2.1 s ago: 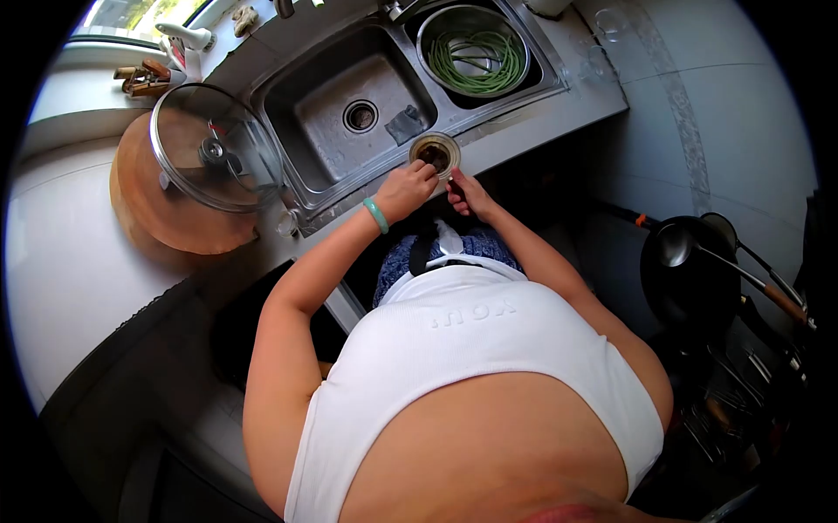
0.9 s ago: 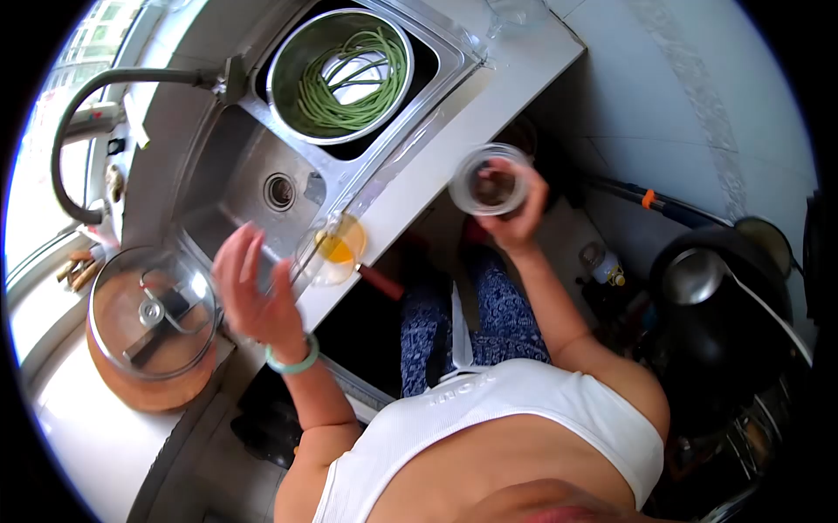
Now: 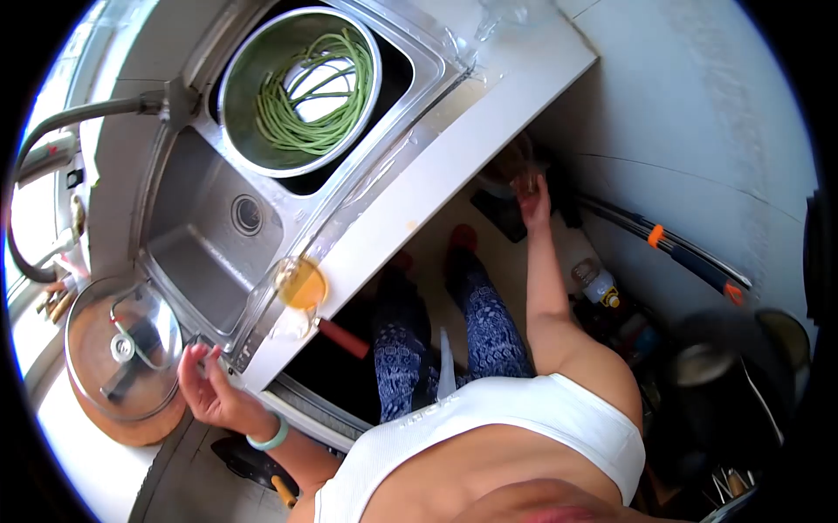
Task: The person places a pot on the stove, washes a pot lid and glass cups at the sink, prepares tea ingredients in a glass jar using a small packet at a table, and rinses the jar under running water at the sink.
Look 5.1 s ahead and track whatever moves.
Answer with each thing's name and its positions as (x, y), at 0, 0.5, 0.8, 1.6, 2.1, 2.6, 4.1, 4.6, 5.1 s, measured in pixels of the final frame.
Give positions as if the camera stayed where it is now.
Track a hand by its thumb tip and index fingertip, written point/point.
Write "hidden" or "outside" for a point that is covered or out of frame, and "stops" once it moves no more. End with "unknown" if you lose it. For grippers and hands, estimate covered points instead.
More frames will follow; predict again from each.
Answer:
clear glass tea infuser cup: (508, 170) (166, 359) (119, 289) (141, 258) (156, 275) (168, 268) (144, 261) (149, 271) (155, 276)
left hand: (207, 361)/(187, 347) (243, 419)/(135, 327) (136, 287)/(114, 279) (151, 259)/(132, 253) (165, 277)/(141, 271) (172, 279)/(157, 274) (151, 261)/(132, 263) (162, 278)/(141, 267) (161, 295)/(150, 278)
right hand: (537, 177)/(531, 169) (203, 403)/(160, 320) (147, 199)/(140, 167) (139, 232)/(137, 210) (151, 266)/(152, 249) (170, 247)/(175, 230) (167, 266)/(164, 268) (156, 261)/(147, 261) (156, 264)/(160, 258)

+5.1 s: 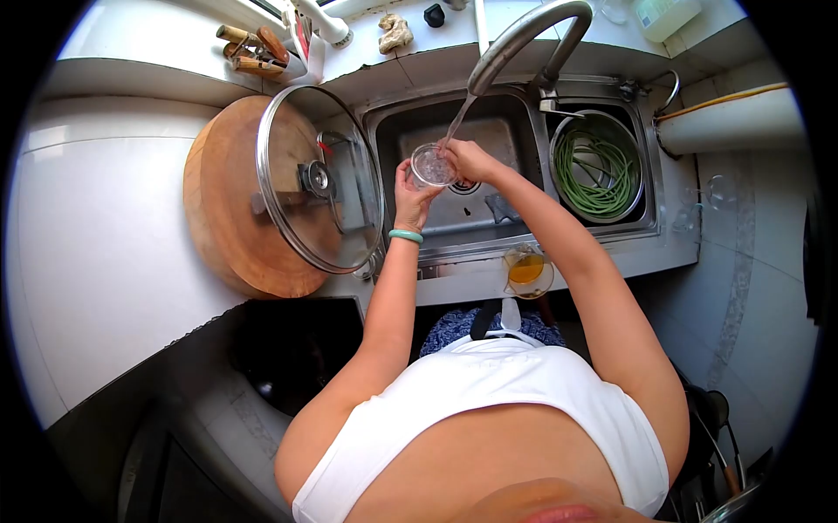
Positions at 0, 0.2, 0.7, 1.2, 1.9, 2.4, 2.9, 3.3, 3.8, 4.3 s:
clear glass tea infuser cup: (432, 165) (432, 167) (433, 166) (431, 158) (436, 161) (436, 158) (436, 162) (440, 167) (456, 192) (446, 175)
left hand: (444, 188)/(421, 160) (419, 176)/(418, 162) (411, 157)/(438, 160) (407, 154)/(427, 151) (408, 154)/(428, 140) (415, 157)/(428, 139) (412, 153)/(424, 140) (430, 161)/(439, 154) (450, 206)/(458, 200) (424, 196)/(436, 195)
right hand: (444, 160)/(441, 155) (445, 160)/(443, 155) (433, 148)/(445, 153) (442, 153)/(443, 146) (450, 161)/(457, 150) (454, 160)/(454, 145) (443, 171)/(453, 154) (454, 171)/(450, 155) (431, 199)/(432, 188) (457, 173)/(453, 160)

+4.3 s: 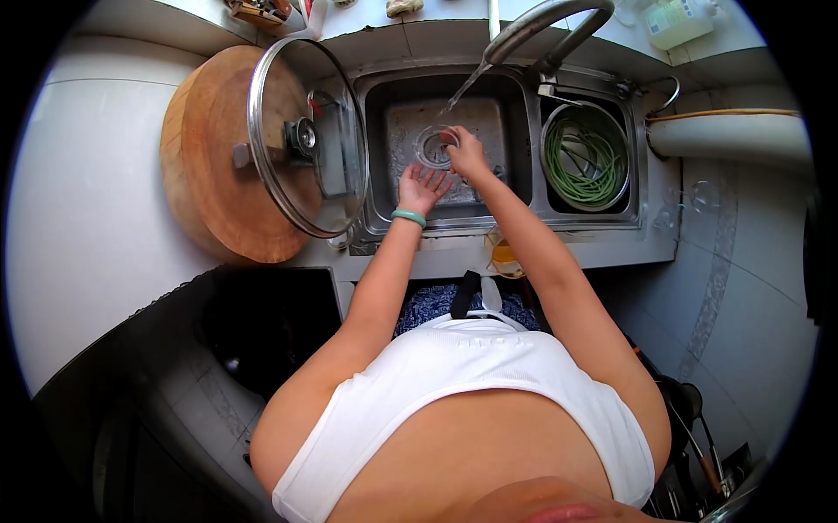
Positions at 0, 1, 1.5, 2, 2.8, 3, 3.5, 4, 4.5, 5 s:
clear glass tea infuser cup: (436, 146) (440, 145) (426, 132) (425, 141) (413, 148) (412, 149) (407, 176) (401, 176) (408, 175) (414, 174)
glass tea jar with wooden handle: (505, 256) (505, 256) (505, 256) (505, 256) (524, 243) (517, 186) (447, 125) (446, 137) (508, 123) (540, 105)
left hand: (409, 167)/(420, 167) (415, 128)/(438, 135) (400, 126)/(427, 124) (403, 140)/(422, 135) (390, 136)/(401, 136) (382, 138)/(389, 135) (401, 174)/(381, 169) (394, 175)/(377, 172) (404, 171)/(384, 167) (419, 176)/(390, 168)
right hand: (447, 145)/(444, 132) (443, 138)/(448, 127) (465, 136)/(458, 114) (533, 207)/(540, 209) (533, 251)/(520, 263) (530, 194)/(521, 213) (455, 129)/(460, 156) (455, 134)/(455, 162) (504, 144)/(522, 145) (531, 133)/(555, 126)

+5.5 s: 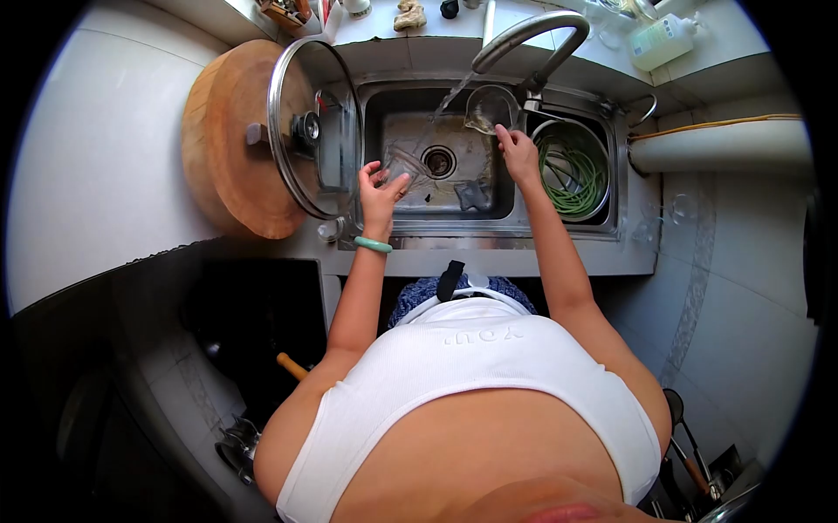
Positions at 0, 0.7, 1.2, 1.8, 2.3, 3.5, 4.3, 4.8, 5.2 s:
clear glass tea infuser cup: (402, 170) (388, 187) (390, 172) (391, 168) (397, 174) (427, 253) stops
glass tea jar with wooden handle: (491, 110) (432, 127) (439, 130) (442, 132) (435, 133) (434, 133) (434, 129) (431, 140) (428, 138)
left hand: (406, 176)/(381, 163) (401, 191)/(372, 169) (417, 184)/(376, 160) (413, 180)/(362, 148) (418, 188)/(377, 156) (432, 267)/(425, 232) (424, 138)/(418, 122) (423, 140)/(412, 123) (419, 138)/(409, 121)
right hand: (497, 125)/(504, 136) (444, 136)/(442, 155) (446, 143)/(447, 163) (448, 145)/(451, 165) (447, 144)/(451, 162) (446, 145)/(449, 163) (457, 152)/(458, 160) (428, 142)/(426, 139) (427, 142)/(431, 139)

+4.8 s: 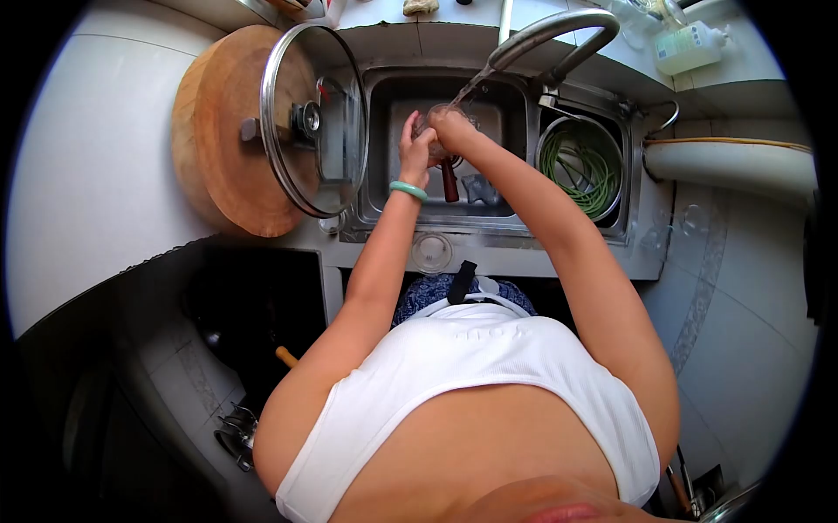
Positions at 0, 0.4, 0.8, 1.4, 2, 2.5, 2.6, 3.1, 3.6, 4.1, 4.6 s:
glass tea jar with wooden handle: (441, 132) (438, 130) (435, 124) (428, 123) (424, 122) (419, 126) (420, 125) (429, 118) (438, 125) (450, 129) (444, 138)
left hand: (434, 134)/(422, 114) (430, 131)/(418, 112) (429, 125)/(412, 108) (428, 124)/(407, 106) (423, 125)/(401, 106) (422, 130)/(385, 120) (421, 128)/(392, 118) (424, 117)/(408, 100) (431, 118)/(419, 106) (434, 122)/(426, 104) (430, 129)/(434, 110)
right hand: (438, 134)/(436, 131) (437, 134)/(441, 131) (435, 119)/(432, 119) (432, 120)/(431, 117) (433, 120)/(435, 119) (464, 125)/(464, 128) (460, 135)/(462, 132) (439, 140)/(432, 136) (450, 144)/(444, 141) (440, 110)/(436, 100) (451, 167)/(447, 166)

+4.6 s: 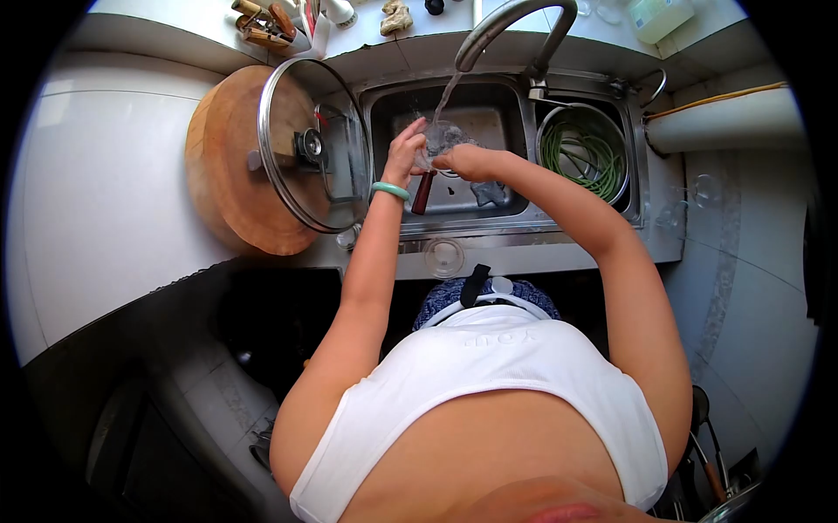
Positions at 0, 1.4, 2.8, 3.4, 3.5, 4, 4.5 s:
clear glass tea infuser cup: (444, 256) (444, 256) (444, 256) (444, 256) (440, 256) (480, 146) (551, 106)
glass tea jar with wooden handle: (439, 145) (413, 160) (462, 164) (423, 163) (419, 165) (385, 167) (405, 174)
left hand: (423, 139)/(426, 120) (424, 163)/(389, 152) (451, 159)/(447, 155) (400, 165)/(408, 167) (395, 166)/(404, 167) (360, 175)/(377, 170) (379, 181)/(395, 176)
right hand: (450, 172)/(446, 172) (556, 100)/(546, 98) (463, 170)/(461, 164) (455, 255)/(476, 243) (445, 255)/(461, 237) (476, 144)/(473, 134) (561, 101)/(562, 101)

